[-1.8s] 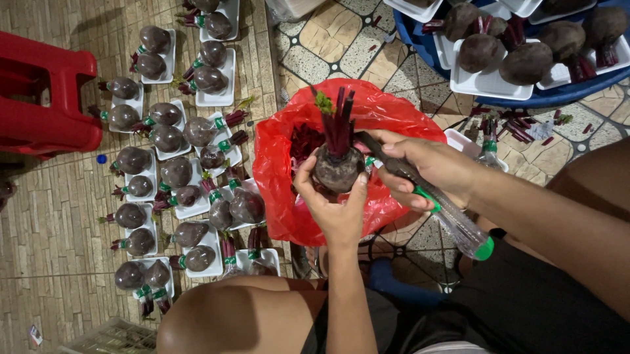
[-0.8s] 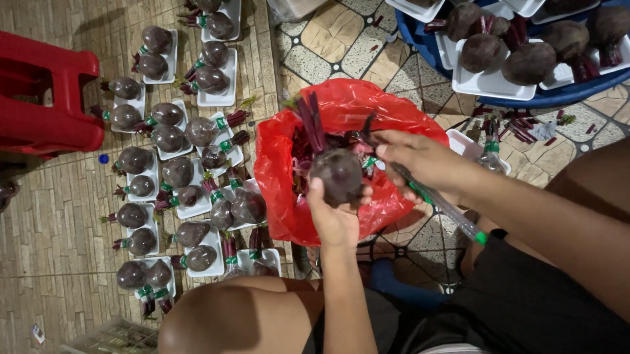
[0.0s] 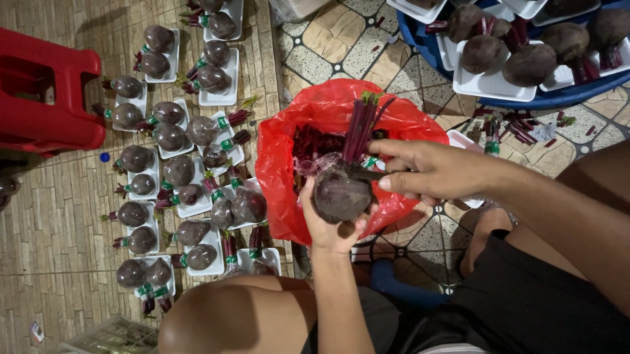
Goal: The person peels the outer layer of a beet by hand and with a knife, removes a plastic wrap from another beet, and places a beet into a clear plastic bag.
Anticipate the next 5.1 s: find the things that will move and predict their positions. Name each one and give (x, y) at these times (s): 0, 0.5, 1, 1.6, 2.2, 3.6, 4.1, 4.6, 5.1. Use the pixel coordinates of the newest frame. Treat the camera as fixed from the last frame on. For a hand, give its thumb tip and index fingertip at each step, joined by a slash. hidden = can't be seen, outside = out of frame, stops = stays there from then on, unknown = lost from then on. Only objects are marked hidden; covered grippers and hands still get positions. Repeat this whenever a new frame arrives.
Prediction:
unwrapped beet with purple stalks: (342, 192) (348, 190) (343, 190) (341, 192) (345, 193) (337, 187) (341, 178) (352, 181) (350, 182)
knife with clear and green handle: (372, 175) (370, 171) (368, 170) (368, 172) (371, 171) (439, 188) (445, 192) (432, 203) (428, 209)
left hand: (305, 177)/(355, 177) (310, 175)/(363, 174) (304, 177)/(359, 177) (304, 177)/(365, 179) (309, 178)/(370, 183) (302, 187)/(336, 167) (369, 181)/(325, 157) (363, 176)/(341, 162) (367, 172)/(350, 161)
right hand: (388, 183)/(363, 147) (377, 178)/(359, 156) (386, 174)/(362, 156) (386, 181)/(360, 151) (384, 177)/(362, 156) (389, 154)/(364, 135) (391, 149)/(371, 129) (377, 182)/(361, 148) (381, 178)/(368, 151)

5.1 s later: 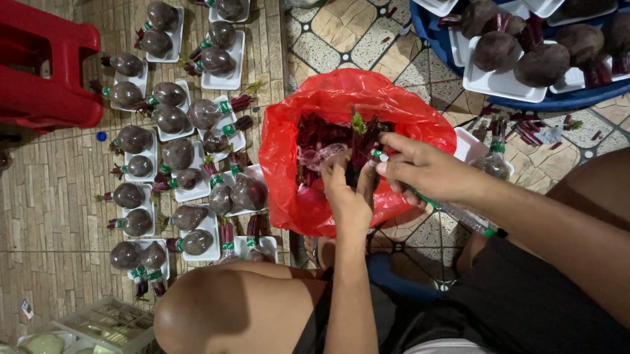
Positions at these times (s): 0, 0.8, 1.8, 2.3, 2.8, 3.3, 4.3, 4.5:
unwrapped beet with purple stalks: (354, 172) (342, 167) (341, 171) (344, 175) (346, 183) (358, 187) (357, 198) (361, 200)
knife with clear and green handle: (433, 203) (420, 201) (419, 195) (421, 192) (422, 192) (425, 190) (435, 180) (392, 169)
left hand: (373, 163)/(356, 151) (362, 165)/(355, 141) (366, 170)/(354, 151) (372, 171)/(358, 149) (371, 170)/(356, 151) (367, 172)/(353, 153) (330, 164)/(357, 151) (343, 164)/(357, 153)
right hand: (388, 170)/(375, 142) (383, 165)/(376, 148) (376, 158)/(370, 141) (374, 155)/(385, 126) (372, 158)/(366, 139) (371, 155)/(369, 145) (391, 174)/(363, 154) (389, 177)/(360, 155)

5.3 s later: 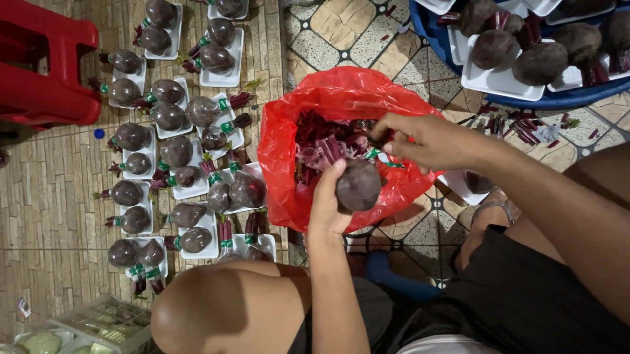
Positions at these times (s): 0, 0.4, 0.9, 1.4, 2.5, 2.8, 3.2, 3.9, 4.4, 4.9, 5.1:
unwrapped beet with purple stalks: (357, 184) (364, 183) (462, 182) (460, 151) (465, 154) stops
knife with clear and green handle: (394, 143) (452, 167) (481, 96) (570, 106) (587, 115) (585, 116) (563, 113) (539, 103) (445, 159) (397, 168) (392, 171)
plastic-wrapped beet with green tape: (479, 181) (479, 181) (479, 181) (479, 181) (491, 178) (494, 177) (489, 167) (479, 146) (388, 135) (348, 147) (344, 146)
left hand: (342, 165)/(350, 160) (356, 172)/(351, 157) (475, 190)/(454, 165) (466, 160)/(447, 133) (504, 182)/(477, 150) (513, 184)/(486, 158) (516, 190)/(491, 155) (504, 152)/(466, 138) (389, 137)/(361, 128) (563, 311)/(541, 241) outside/(569, 324)
right hand: (391, 145)/(374, 130) (393, 130)/(381, 114) (466, 106)/(463, 70) (548, 118)/(551, 67) (562, 122)/(563, 74) (562, 122)/(563, 74) (539, 124)/(539, 75) (510, 123)/(519, 83) (390, 134)/(396, 114) (359, 149)/(357, 135) (354, 148)/(352, 133)

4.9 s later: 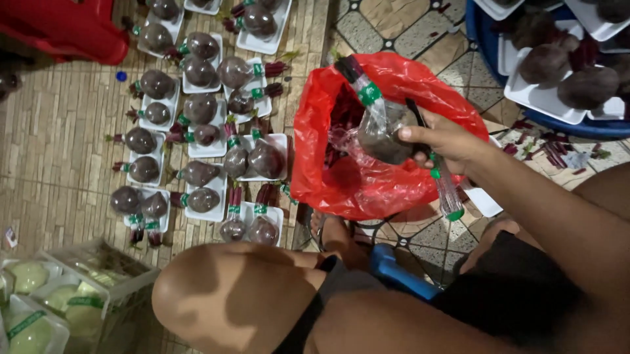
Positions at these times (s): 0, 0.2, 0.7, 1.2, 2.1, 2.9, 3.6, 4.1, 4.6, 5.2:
knife with clear and green handle: (434, 162) (429, 164) (435, 174) (452, 192) (464, 173) hidden hidden hidden hidden hidden
plastic-wrapped beet with green tape: (387, 133) (382, 132) (391, 132) (397, 138) (411, 154) (406, 143) (450, 160) (443, 168) (445, 162) (450, 139)
left hand: outside outside (393, 159)/(374, 144) (409, 148)/(372, 119) (379, 150)/(402, 121) (392, 142)/(383, 123) (432, 145)/(422, 139) (422, 150)/(419, 156) (408, 144)/(409, 145) (446, 168)/(413, 120)
right hand: (401, 136)/(398, 123) (397, 134)/(393, 120) (396, 142)/(396, 118) (408, 166)/(413, 116) (434, 128)/(428, 106) (407, 173)/(399, 112) (415, 208)/(434, 138) (441, 202)/(436, 142) (421, 204)/(441, 136) (445, 182)/(443, 108)

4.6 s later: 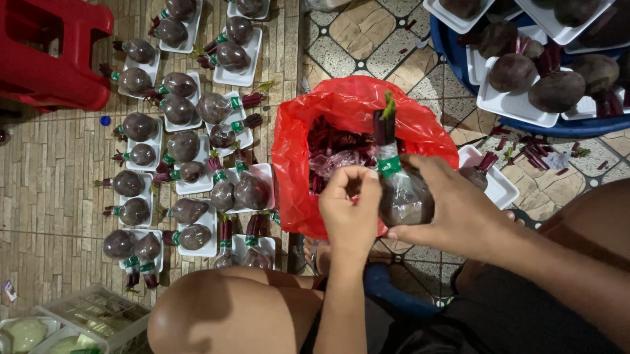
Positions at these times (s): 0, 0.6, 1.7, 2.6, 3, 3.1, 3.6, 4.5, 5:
plastic-wrapped beet with green tape: (405, 200) (400, 182) (403, 171) (399, 169) (397, 164) (395, 164) (390, 164) (384, 163) (382, 164)
left hand: (373, 177)/(374, 178) (404, 207)/(376, 153) (426, 196)/(379, 146) (430, 188)/(371, 145) (427, 184)/(369, 147) (425, 183)/(369, 147) (422, 180)/(362, 149) (425, 174)/(358, 148) (422, 176)/(363, 153)
right hand: (393, 235)/(407, 163) (411, 214)/(401, 141) (460, 136)/(449, 119) (415, 162)/(419, 159) (426, 163)/(425, 165) (428, 164)/(424, 165) (419, 157)/(419, 157) (412, 161)/(410, 157) (408, 160)/(414, 162)

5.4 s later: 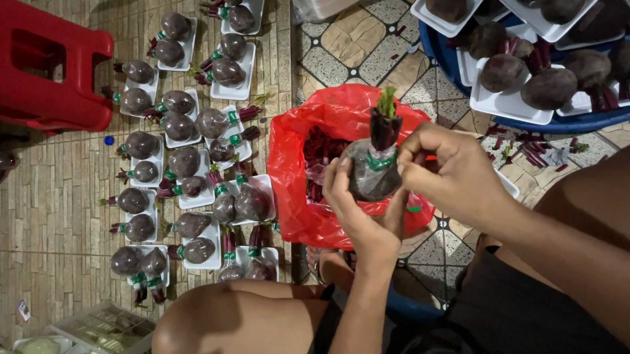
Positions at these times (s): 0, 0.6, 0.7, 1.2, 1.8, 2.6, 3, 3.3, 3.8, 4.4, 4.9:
plastic-wrapped beet with green tape: (372, 172) (372, 172) (370, 172) (366, 171) (363, 169) (378, 166) (385, 171) (392, 178) (393, 184) (397, 178) (398, 181)
left hand: (410, 181)/(347, 161) (412, 180)/(347, 160) (411, 181)/(346, 161) (403, 178)/(345, 164) (402, 175)/(341, 159) (397, 178)/(382, 151) (409, 194)/(366, 151) (404, 198)/(370, 151) (389, 201)/(373, 157) (412, 206)/(370, 154) (414, 206)/(372, 154)
right hand: (395, 170)/(402, 169) (395, 170)/(395, 166) (395, 171)/(396, 167) (401, 168)/(394, 169) (394, 174)/(390, 164) (425, 139)/(429, 142) (449, 105)/(454, 105) (450, 124)/(451, 129) (415, 160)/(400, 144) (413, 150)/(408, 141) (409, 156)/(402, 144)

